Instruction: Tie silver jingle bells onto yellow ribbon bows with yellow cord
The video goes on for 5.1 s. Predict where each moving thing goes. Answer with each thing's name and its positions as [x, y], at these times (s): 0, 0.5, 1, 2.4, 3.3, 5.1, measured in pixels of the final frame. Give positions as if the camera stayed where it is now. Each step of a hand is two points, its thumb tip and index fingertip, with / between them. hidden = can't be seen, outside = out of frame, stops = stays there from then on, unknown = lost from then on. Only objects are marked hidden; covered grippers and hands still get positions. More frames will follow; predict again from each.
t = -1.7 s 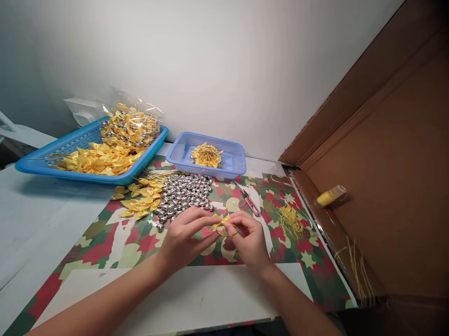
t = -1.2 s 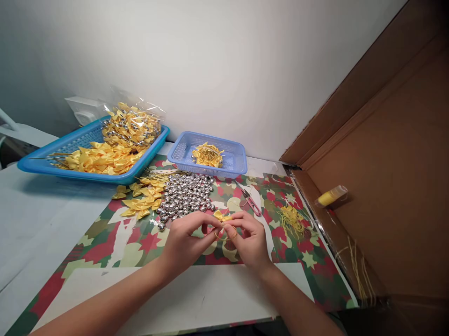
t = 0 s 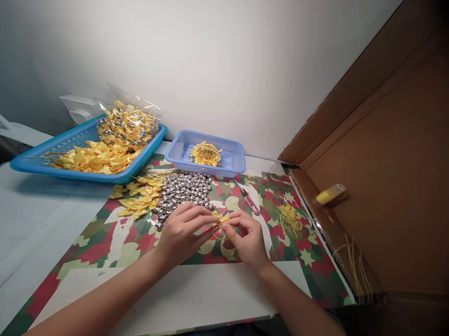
yellow ribbon bow with silver bell: [220, 218] [220, 221] [219, 223] [216, 222] [208, 213] [180, 178]
yellow cord: [222, 234] [227, 233] [223, 234] [223, 225] [322, 197] hidden
left hand: [216, 223]/[218, 220] [223, 227]/[222, 227] [223, 227]/[220, 231] [217, 224]/[212, 233] [201, 219]/[201, 222] [181, 174]/[175, 179]

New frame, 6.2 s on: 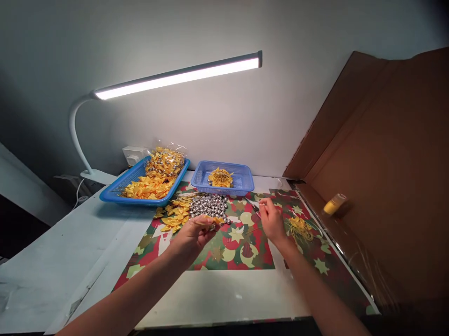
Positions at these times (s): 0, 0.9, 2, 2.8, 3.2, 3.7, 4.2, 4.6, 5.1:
yellow ribbon bow with silver bell: hidden [222, 225] [224, 231] [224, 229] [228, 234] [226, 230] [219, 238] [220, 237] [226, 234]
yellow cord: [242, 214] [217, 231] [225, 233] [218, 233] [224, 233] [216, 232] [212, 233] [214, 229] [217, 226]
right hand: [261, 205]/[258, 208] [231, 232]/[229, 232] [228, 231]/[228, 232] [227, 237]/[230, 226] [237, 235]/[230, 241] [230, 236]/[238, 230] [238, 219]/[235, 229] [223, 238]/[225, 240] [247, 214]/[245, 226]

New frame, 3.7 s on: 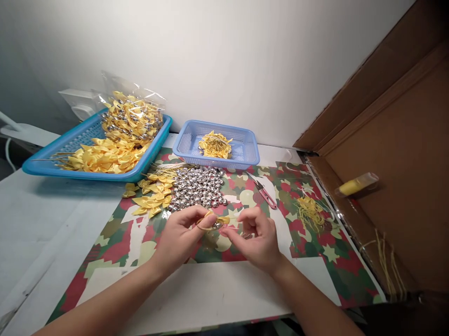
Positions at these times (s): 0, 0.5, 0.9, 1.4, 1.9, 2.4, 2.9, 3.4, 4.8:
yellow ribbon bow with silver bell: [220, 221] [210, 231] [211, 229] [221, 228] [222, 231] [225, 234] [216, 213] [220, 221] [234, 241]
yellow cord: [206, 225] [201, 223] [203, 219] [207, 217] [207, 218] [252, 216] [225, 226] [236, 225] [249, 223]
left hand: [215, 214]/[212, 226] [215, 206]/[196, 228] [221, 211]/[210, 225] [217, 216]/[219, 217] [220, 218]/[222, 218] [218, 223]/[219, 223] [208, 211]/[214, 211] [216, 215]/[222, 217] [222, 232]/[230, 213]
right hand: [226, 229]/[238, 223] [238, 207]/[233, 217] [216, 230]/[219, 231] [251, 200]/[246, 216] [228, 220]/[226, 211] [267, 190]/[262, 187] [226, 234]/[224, 238] [243, 224]/[249, 240] [254, 195]/[252, 201]

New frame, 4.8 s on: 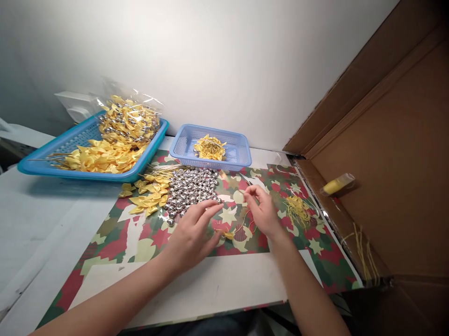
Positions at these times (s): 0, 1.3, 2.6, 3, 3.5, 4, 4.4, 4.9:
yellow cord: [242, 218] [217, 215] [218, 225] [217, 224] [218, 224] [220, 226] [220, 228] [224, 229]
left hand: [217, 228]/[224, 210] [211, 209]/[211, 214] [211, 221]/[215, 219] [208, 222]/[215, 222] [211, 223]/[217, 221] [213, 222]/[219, 221] [215, 223]/[217, 223] [213, 225]/[218, 226]
right hand: [246, 193]/[244, 198] [220, 216]/[222, 217] [221, 216]/[223, 216] [219, 217]/[215, 208] [219, 218]/[217, 222] stops

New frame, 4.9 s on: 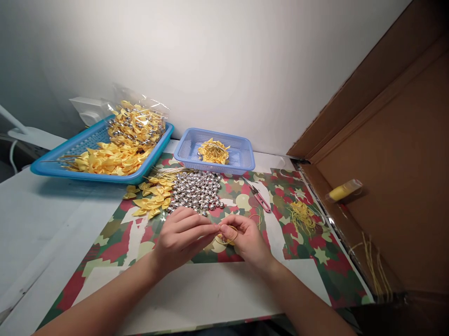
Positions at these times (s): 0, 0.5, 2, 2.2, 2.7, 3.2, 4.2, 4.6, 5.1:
yellow ribbon bow with silver bell: [225, 240] [222, 237] [226, 240] [230, 240] [222, 233] [216, 220] [218, 220] stops
yellow cord: [226, 235] [220, 234] [225, 234] [227, 223] [228, 240] [228, 247] [249, 208] [238, 226] [236, 217]
left hand: [215, 230]/[220, 231] [216, 223]/[215, 227] [218, 229]/[223, 229] [219, 233]/[222, 225] [214, 232]/[217, 235] [207, 220]/[211, 218] [216, 217]/[213, 210] [214, 221]/[216, 218] [214, 222]/[214, 214]
right hand: [220, 225]/[219, 229] [222, 227]/[219, 231] [223, 228]/[222, 235] [229, 223]/[230, 229] [226, 236]/[228, 240] [225, 241]/[228, 245] [247, 206]/[248, 211] [230, 225]/[232, 231] [229, 220]/[226, 223]

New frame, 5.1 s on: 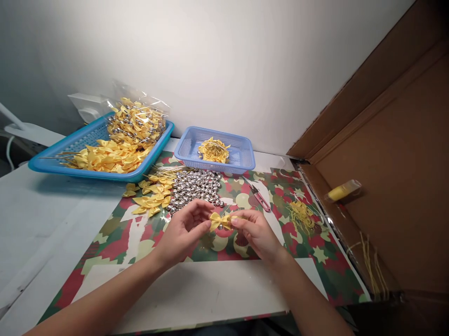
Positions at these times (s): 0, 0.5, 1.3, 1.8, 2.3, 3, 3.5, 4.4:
yellow ribbon bow with silver bell: [221, 221] [221, 222] [220, 232] [223, 244] [228, 253] [219, 222] stops
yellow cord: [236, 216] [238, 221] [242, 213] [242, 213] [245, 209] [233, 227] [230, 227] [225, 228]
left hand: [214, 220]/[215, 212] [222, 223]/[217, 226] [222, 227]/[222, 235] [226, 240]/[218, 241] [233, 250]/[231, 255] [220, 219]/[209, 223] [220, 230]/[224, 221] [216, 223]/[220, 222]
right hand: [230, 219]/[226, 221] [228, 222]/[227, 225] [238, 213]/[241, 221] [241, 212]/[247, 219] [239, 213]/[247, 217] [227, 216]/[227, 222] [224, 223]/[223, 228] [222, 223]/[220, 225]

